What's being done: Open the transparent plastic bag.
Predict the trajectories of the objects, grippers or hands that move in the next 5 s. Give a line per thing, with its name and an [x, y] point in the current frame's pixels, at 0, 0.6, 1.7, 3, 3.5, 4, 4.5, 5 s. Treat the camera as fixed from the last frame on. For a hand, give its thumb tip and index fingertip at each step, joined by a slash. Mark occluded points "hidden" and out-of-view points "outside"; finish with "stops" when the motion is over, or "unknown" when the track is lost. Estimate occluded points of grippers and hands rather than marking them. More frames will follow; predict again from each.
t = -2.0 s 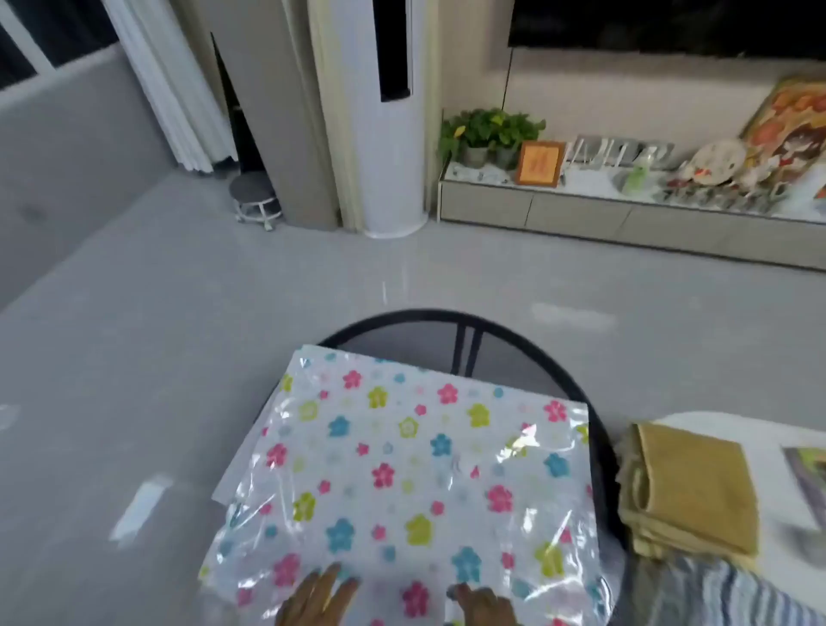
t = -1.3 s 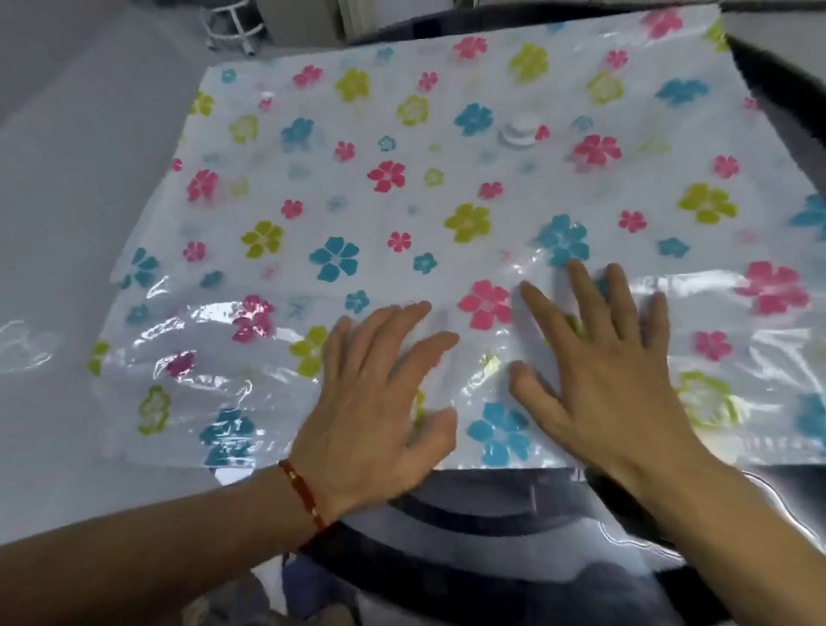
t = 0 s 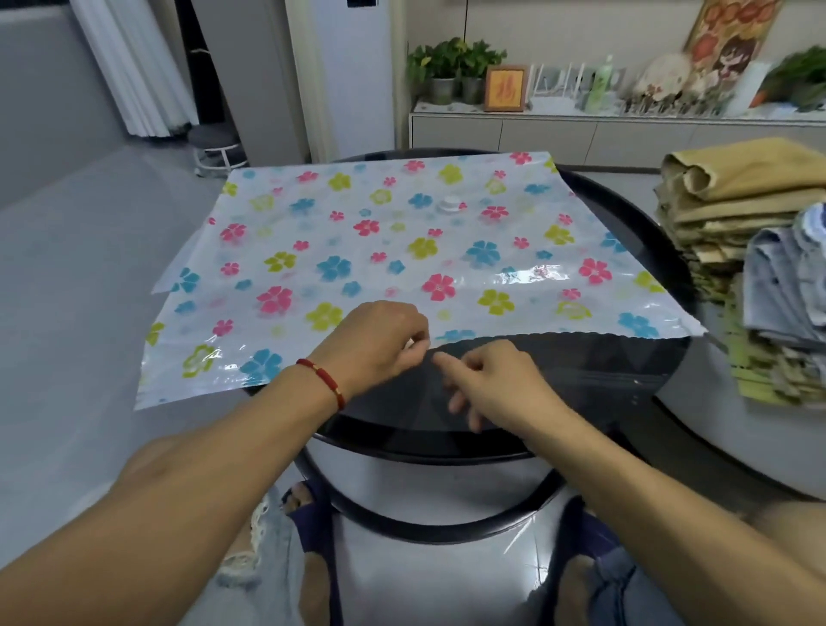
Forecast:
flower-printed transparent plastic bag: [407, 252] [397, 248] [404, 256] [397, 266] [412, 264] [434, 260] [480, 260] [467, 274]
left hand: [423, 340]/[419, 348] [429, 318]/[423, 322] [444, 368]/[432, 279] [430, 353]/[378, 239] [428, 366]/[385, 251] [402, 327]/[440, 288] [370, 259]/[380, 236] [278, 251]/[310, 240]
right hand: [435, 350]/[449, 393] [443, 350]/[444, 362] [474, 377]/[463, 361] [601, 363]/[612, 328] [650, 341]/[677, 285] [431, 373]/[403, 348] [416, 381]/[415, 374] [400, 406]/[382, 419]

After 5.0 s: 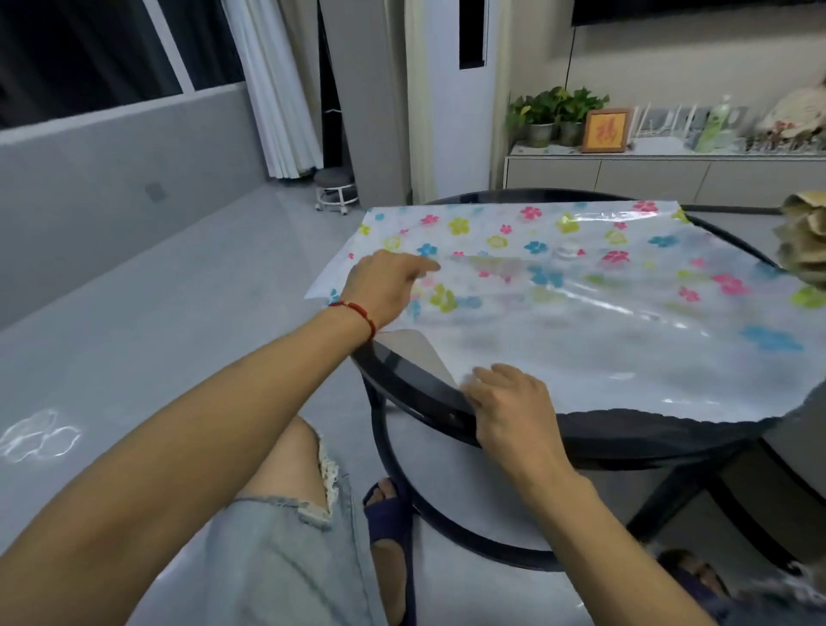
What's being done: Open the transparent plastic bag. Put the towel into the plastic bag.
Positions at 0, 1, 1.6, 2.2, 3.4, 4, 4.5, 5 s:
flower-printed transparent plastic bag: [568, 297] [552, 300] [561, 300] [543, 310] [527, 296] [545, 284] [539, 292] [566, 311]
blue and white striped towel: outside outside outside outside outside [639, 240] [636, 246] [636, 246]
left hand: [409, 269]/[433, 262] [378, 318]/[413, 304] [467, 315]/[498, 290] [616, 313]/[627, 241] [613, 299]/[650, 184] [580, 259]/[662, 159] [612, 273]/[675, 181] [634, 300]/[682, 188]
right hand: [498, 406]/[481, 414] [395, 356]/[380, 357] [534, 370]/[565, 347] [692, 346]/[675, 329] outside [619, 263]/[635, 253] [817, 319]/[788, 315] outside

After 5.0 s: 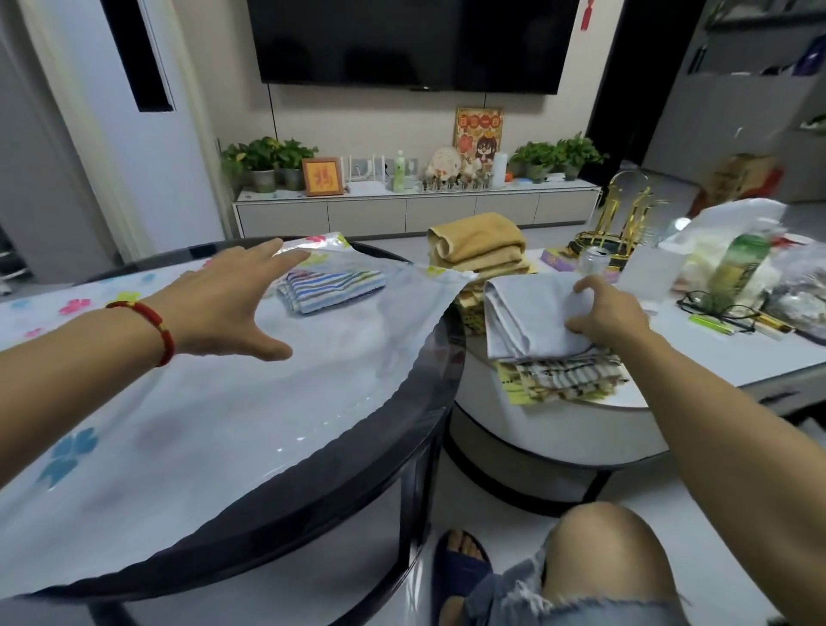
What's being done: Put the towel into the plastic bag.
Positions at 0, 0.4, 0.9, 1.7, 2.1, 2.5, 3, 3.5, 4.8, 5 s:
flower-printed transparent plastic bag: [232, 387] [209, 404] [141, 410] [152, 390] [191, 393] [224, 394] [225, 390] [186, 379] [207, 391] [218, 394]
light gray towel: [536, 316] [539, 339] [244, 387] [235, 323] stops
green and white striped towel: [568, 370] [568, 370] [568, 370] [568, 370] [568, 370] [546, 332] [556, 356] [319, 346] [331, 280] [331, 280]
left hand: [297, 356]/[310, 245] [265, 379]/[291, 310] [181, 369]/[237, 242] [192, 347]/[238, 240] [275, 363]/[297, 264] [284, 357]/[301, 261] [278, 353]/[302, 256] [249, 306]/[284, 187] [273, 340]/[305, 252] [273, 344]/[304, 260]
right hand: [569, 325]/[578, 294] [560, 315]/[538, 291] [276, 356]/[258, 329] [256, 359]/[238, 350] [528, 332]/[520, 329] [569, 338]/[572, 323] [565, 338]/[541, 316] [335, 321]/[313, 305] [546, 357]/[572, 332] [546, 353]/[559, 314]

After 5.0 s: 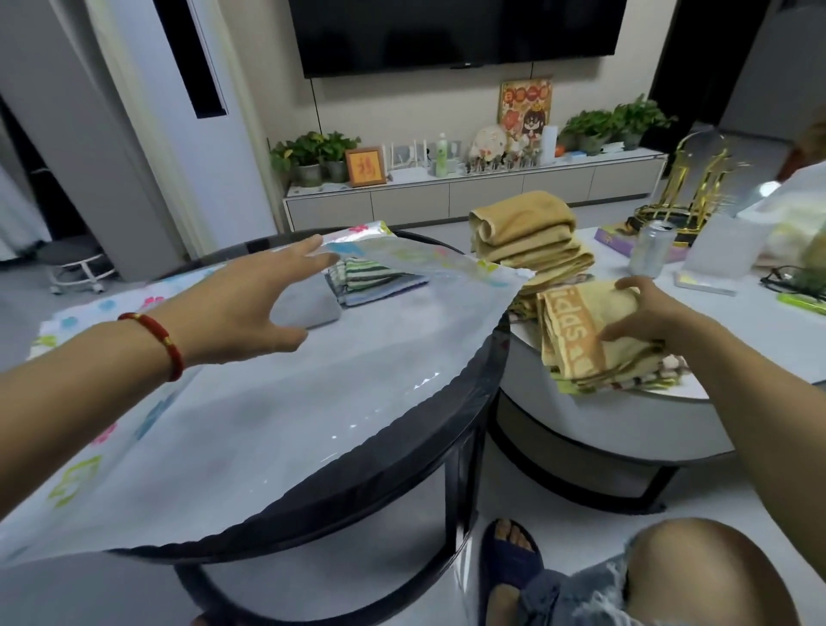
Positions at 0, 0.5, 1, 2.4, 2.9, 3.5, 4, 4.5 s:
flower-printed transparent plastic bag: [265, 381] [256, 376] [244, 348] [252, 361] [285, 367] [214, 374] [214, 354] [245, 383]
pale yellow towel with orange lettering: [596, 329] [441, 533] [153, 330] [137, 359] stops
white towel with red, blue and brown stripes: hidden [573, 328] [573, 328] [573, 328] [599, 336] [338, 392] [274, 293] [265, 294]
left hand: [313, 333]/[340, 249] [189, 508]/[213, 439] [69, 422]/[120, 274] [357, 374]/[386, 314] [356, 314]/[374, 242] [288, 272]/[330, 179] [286, 245]/[319, 161] [345, 318]/[373, 241]
right hand: [601, 339]/[615, 297] [461, 511]/[427, 448] [136, 332]/[151, 288] [613, 332]/[612, 324] [614, 339]/[636, 298] [356, 346]/[329, 328] [266, 303]/[285, 278] [550, 325]/[546, 341]

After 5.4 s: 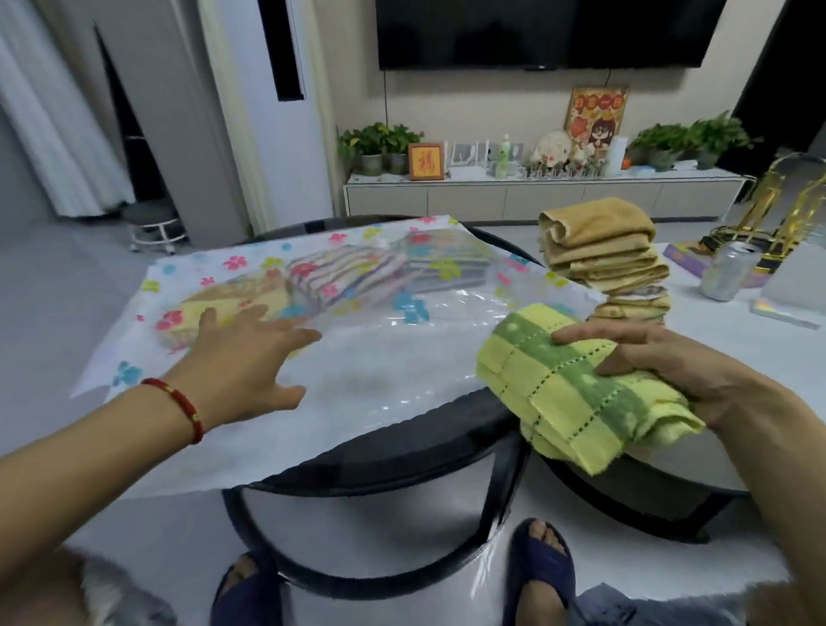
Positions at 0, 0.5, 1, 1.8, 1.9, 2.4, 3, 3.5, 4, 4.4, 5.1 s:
flower-printed transparent plastic bag: [336, 336] [337, 295] [335, 306] [364, 318] [370, 311] [367, 315] [336, 325] [347, 332] [389, 313] [382, 316] [337, 328]
green and yellow checked towel: [581, 387] [256, 304] [252, 319] [211, 295] stops
mustard yellow towel: [596, 223] [596, 223] [596, 223] [583, 221] [581, 221] [633, 197] [451, 297] [465, 325] stops
pale yellow towel with orange lettering: hidden hidden hidden hidden hidden hidden [606, 233] [606, 233] [585, 243] [601, 246] [443, 289]
left hand: [306, 391]/[321, 331] [235, 302]/[286, 193] [266, 301]/[299, 207] [436, 307]/[468, 257] [438, 292]/[468, 240] [433, 272]/[463, 211] [424, 271]/[458, 186] [446, 278]/[479, 217] [466, 281]/[495, 231] [457, 284]/[476, 243] [429, 227]/[441, 175]
right hand: [601, 370]/[559, 340] [251, 285]/[241, 256] [247, 320]/[240, 309] [602, 214]/[614, 206] [599, 217]/[619, 213] [658, 172]/[660, 140] [473, 309]/[480, 288] [546, 291]/[536, 305] [605, 247]/[622, 235] [623, 231]/[614, 226] [485, 291]/[470, 267]

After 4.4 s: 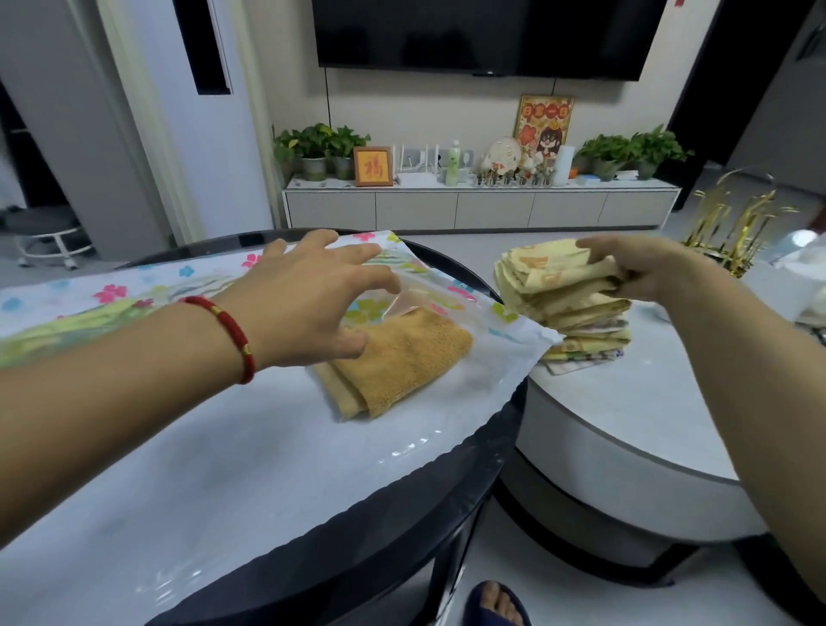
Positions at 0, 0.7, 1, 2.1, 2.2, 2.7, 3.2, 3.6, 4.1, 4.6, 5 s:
flower-printed transparent plastic bag: [265, 394] [180, 427] [194, 422] [294, 402] [281, 405] [173, 437] [197, 409] [172, 431] [245, 399] [313, 369] [199, 415]
pale yellow towel with orange lettering: [558, 274] [361, 342] [380, 323] [395, 335] stops
pale yellow towel with orange lettering: hidden [568, 285] [568, 285] [552, 278] [556, 279] [613, 443] [231, 402] [240, 424] stops
pale yellow towel with orange lettering: hidden hidden hidden hidden hidden [549, 317] [549, 317] [549, 317] [549, 317] [553, 285] hidden
left hand: [374, 341]/[401, 283] [318, 272]/[340, 193] [324, 292]/[353, 210] [420, 307]/[446, 260] [410, 306]/[432, 266] [198, 389]/[232, 316] [183, 309]/[209, 211] [251, 352]/[276, 272] [396, 341]/[425, 273] [419, 323]/[443, 265] [299, 364]/[316, 322]
right hand: [582, 257]/[571, 250] [414, 347]/[394, 313] [402, 377]/[396, 349] [579, 277]/[577, 262] [587, 270]/[580, 267] [680, 400]/[603, 336] [201, 474]/[216, 441] [258, 459]/[239, 439] [590, 291]/[591, 286] [580, 295]/[585, 266] [669, 291]/[640, 273]

